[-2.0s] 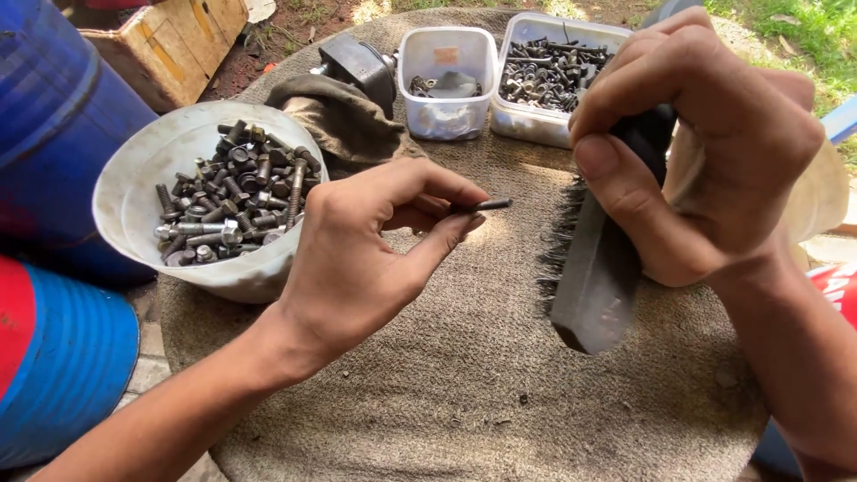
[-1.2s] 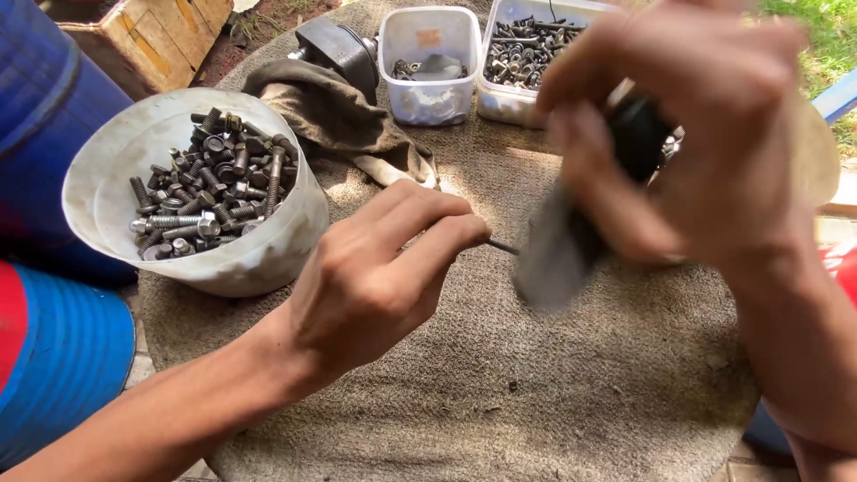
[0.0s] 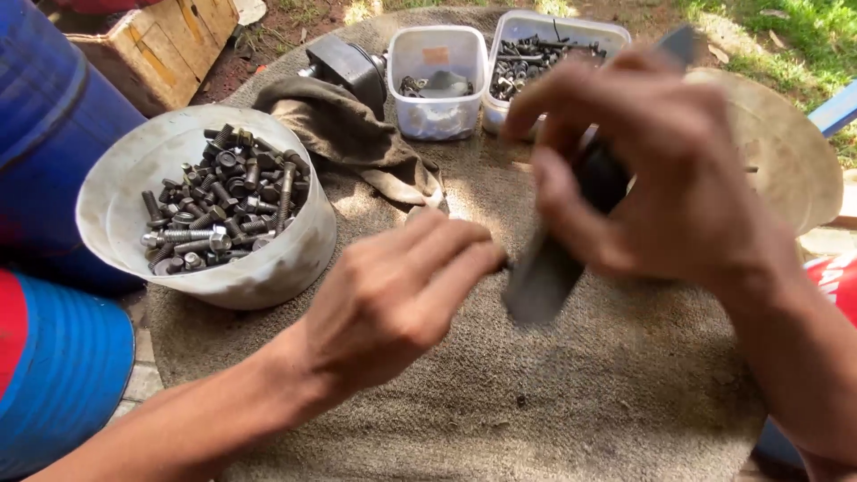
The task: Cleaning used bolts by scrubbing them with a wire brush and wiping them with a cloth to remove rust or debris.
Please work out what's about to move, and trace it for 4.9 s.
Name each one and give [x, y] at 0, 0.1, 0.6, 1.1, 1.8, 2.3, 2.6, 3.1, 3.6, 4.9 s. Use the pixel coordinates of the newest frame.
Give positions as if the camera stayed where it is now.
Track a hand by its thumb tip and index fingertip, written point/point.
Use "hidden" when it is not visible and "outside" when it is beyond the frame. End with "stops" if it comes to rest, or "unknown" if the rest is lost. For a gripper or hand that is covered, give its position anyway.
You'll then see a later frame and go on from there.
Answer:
dark wire brush: [589, 194] [614, 174] [560, 241] [472, 316] [494, 336] stops
dirty olive-brown cloth: [351, 138] [351, 138] [351, 138] [351, 138] [379, 202] [462, 203] [465, 234] [500, 225] [494, 221] [446, 262]
thin dark bolt: [506, 265] [498, 252] [434, 150] [328, 78] [333, 82] [437, 155] hidden hidden hidden hidden
left hand: [492, 253]/[492, 249] [476, 233]/[485, 236] [411, 156]/[405, 157] [334, 105]/[329, 108] [342, 106]/[337, 119] [430, 182]/[418, 167] [424, 185]/[428, 174] [436, 189]/[436, 188] [449, 208]/[439, 194] [421, 178]/[408, 213]
right hand: [536, 150]/[512, 137] [574, 112]/[560, 98] [523, 179]/[509, 178] [425, 260]/[416, 226] [409, 176]/[379, 149] [487, 129]/[517, 55] [446, 173]/[464, 148] [470, 152]/[472, 134] [492, 151]/[494, 127] [477, 193]/[475, 155]

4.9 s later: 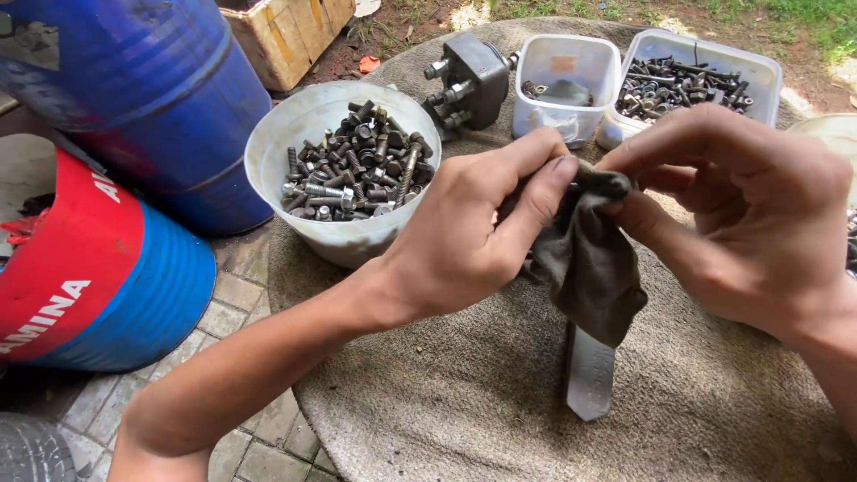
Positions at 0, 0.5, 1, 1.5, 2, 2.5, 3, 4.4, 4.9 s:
dirty olive-brown cloth: [589, 254] [599, 246] [624, 244] [627, 231] [634, 220] [623, 211] [611, 217] [579, 232] [513, 148]
thin dark bolt: hidden hidden hidden hidden [573, 163] [591, 151] [588, 146] [562, 167] [588, 192]
left hand: [571, 174]/[544, 206] [581, 194]/[568, 197] [576, 187]/[570, 195] [576, 192]/[564, 194] [552, 151]/[521, 201] [568, 157]/[555, 165] [560, 151]/[544, 177] [570, 176]/[562, 159] [584, 209]/[585, 192]
right hand: [607, 202]/[615, 164] [617, 185]/[634, 154] [622, 188]/[626, 167] [634, 186]/[645, 160] [670, 170]/[677, 137] [649, 162]/[655, 132] [631, 171]/[637, 139] [597, 182]/[607, 157] [626, 135]/[669, 27]

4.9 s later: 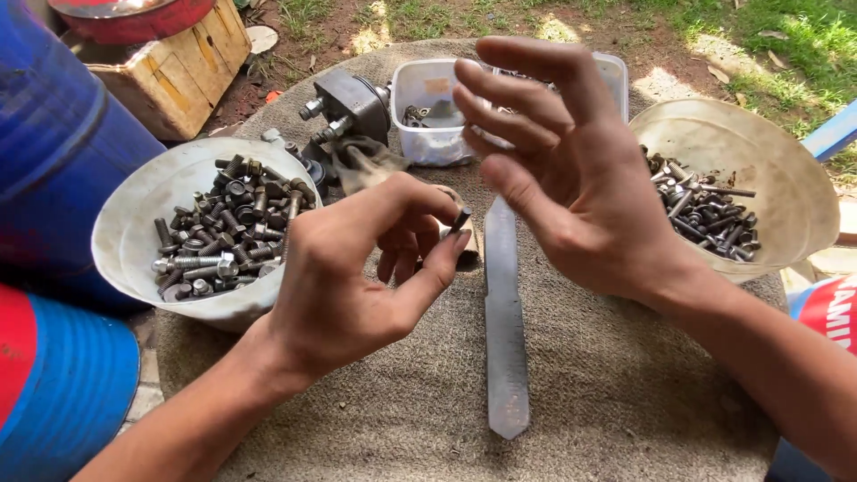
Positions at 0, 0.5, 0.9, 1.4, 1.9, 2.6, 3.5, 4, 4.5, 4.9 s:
dark wire brush: [503, 308] [522, 309] [512, 308] [519, 307] [586, 184] [617, 122] [613, 107] [783, 43] [843, 281] [656, 406]
thin dark bolt: [459, 222] [456, 238] [432, 218] hidden hidden [554, 245] [568, 213] [574, 197] stops
left hand: [461, 238]/[455, 223] [453, 257]/[446, 251] [428, 238]/[427, 213] [436, 230]/[422, 220] [488, 221]/[471, 140] [548, 254]/[574, 199] [563, 214]/[552, 204] [570, 219]/[557, 206] [566, 212]/[573, 199] [557, 157]/[580, 141]
right hand: [477, 164]/[487, 61] [537, 258]/[469, 233] [566, 249]/[466, 233] [560, 320]/[467, 285] [564, 225]/[573, 184] [563, 162]/[610, 132] [580, 146]/[625, 132] [675, 54]/[787, 91] [780, 342]/[830, 355] [660, 418]/[652, 388]

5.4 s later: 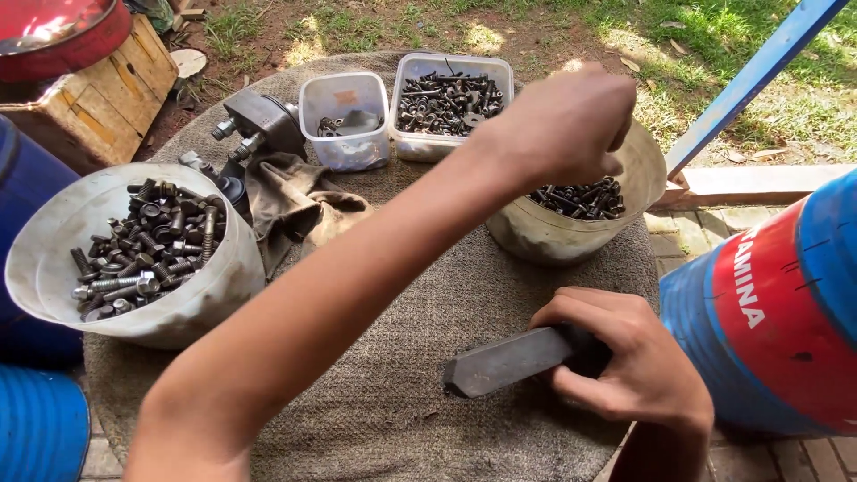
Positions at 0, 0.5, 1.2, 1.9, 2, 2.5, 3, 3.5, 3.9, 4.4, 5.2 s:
dark wire brush: [542, 352] [542, 355] [556, 352] [558, 355] [558, 356] [559, 357] [550, 317] [403, 216] [399, 266] [425, 220] [457, 205]
long thin threaded bolt: hidden hidden [402, 229] [401, 220] [402, 221] [408, 223] [361, 218] [327, 215] [316, 205] [372, 263] [369, 271]
left hand: [614, 170]/[601, 156] [594, 149]/[582, 149] [404, 223]/[415, 199] [410, 245]/[418, 191] [412, 249]/[415, 198] [415, 249]/[415, 218] [367, 225]/[381, 210] [320, 226]/[314, 207] [312, 210]/[302, 197] [357, 265]/[350, 261] [348, 257]/[346, 273]
right hand: [552, 365]/[538, 337] [555, 365]/[539, 339] [555, 359]/[545, 340] [558, 360]/[547, 339] [554, 361]/[547, 342] [559, 362]/[547, 342] [581, 321]/[552, 290] [377, 165]/[425, 172] [367, 192]/[425, 201] [394, 149]/[448, 157] [461, 123]/[492, 146]

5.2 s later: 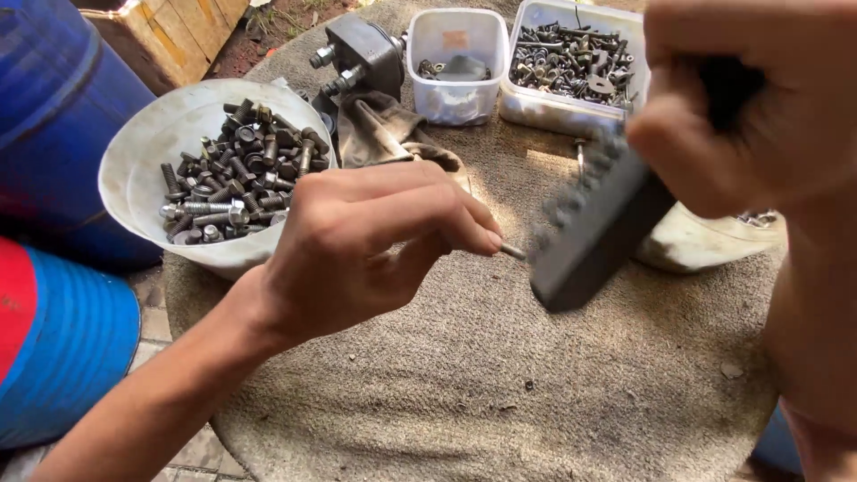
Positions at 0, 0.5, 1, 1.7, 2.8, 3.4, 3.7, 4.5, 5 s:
dark wire brush: [629, 187] [559, 321] [654, 262] [593, 366] [682, 197] [544, 333] [543, 300] [647, 136] [620, 344]
long thin threaded bolt: [510, 250] [507, 234] [504, 216] [520, 241] [515, 222] [496, 167] [485, 168] [520, 238] [519, 220]
left hand: [486, 230]/[484, 248] [487, 251]/[497, 266] [490, 203]/[489, 191] [496, 222]/[505, 229] [496, 216]/[499, 203] [468, 160]/[476, 143] [453, 149]/[462, 147] [501, 219]/[498, 207] [482, 205]/[496, 199]
right hand: [668, 81]/[715, 117] [521, 190]/[606, 224] [632, 125]/[668, 159] [581, 140]/[653, 172] [708, 82]/[734, 100] [533, 433]/[574, 328] [558, 330]/[472, 297] [648, 73]/[705, 81] [592, 128]/[593, 155]

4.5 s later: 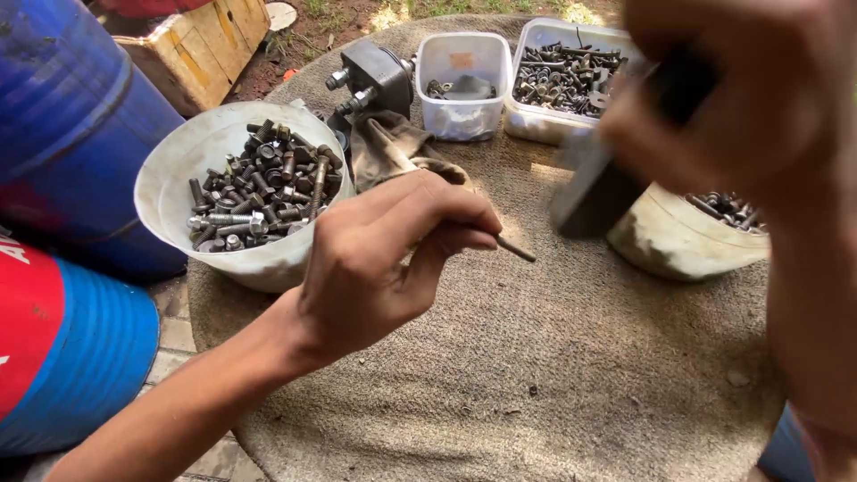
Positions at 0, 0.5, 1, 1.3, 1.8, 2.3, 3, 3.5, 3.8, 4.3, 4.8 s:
dark wire brush: [629, 154] [604, 347] [624, 204] [604, 208] [594, 219] [626, 297] [588, 327] [633, 162] [642, 138] [619, 311] [628, 198]
long thin threaded bolt: [512, 248] [512, 231] [528, 278] [513, 267] [516, 247] [508, 231] [511, 233] [514, 234] [516, 194] [504, 203] [508, 236]
left hand: [494, 230]/[491, 219] [478, 217]/[489, 212] [512, 262]/[514, 263] [507, 257]/[508, 255] [500, 244]/[496, 234] [483, 216]/[484, 223] [509, 254]/[515, 257] [486, 214]/[484, 226] [484, 214]/[484, 222] [465, 200]/[485, 199] [466, 226]/[504, 224]
right hand: [628, 97]/[680, 104] [575, 147]/[576, 171] [602, 176]/[651, 169] [625, 124]/[645, 126] [607, 133]/[636, 161] [617, 146]/[640, 157] [589, 213]/[640, 236] [637, 53]/[694, 109] [655, 53]/[671, 71] [585, 198]/[621, 230] [660, 82]/[658, 132]

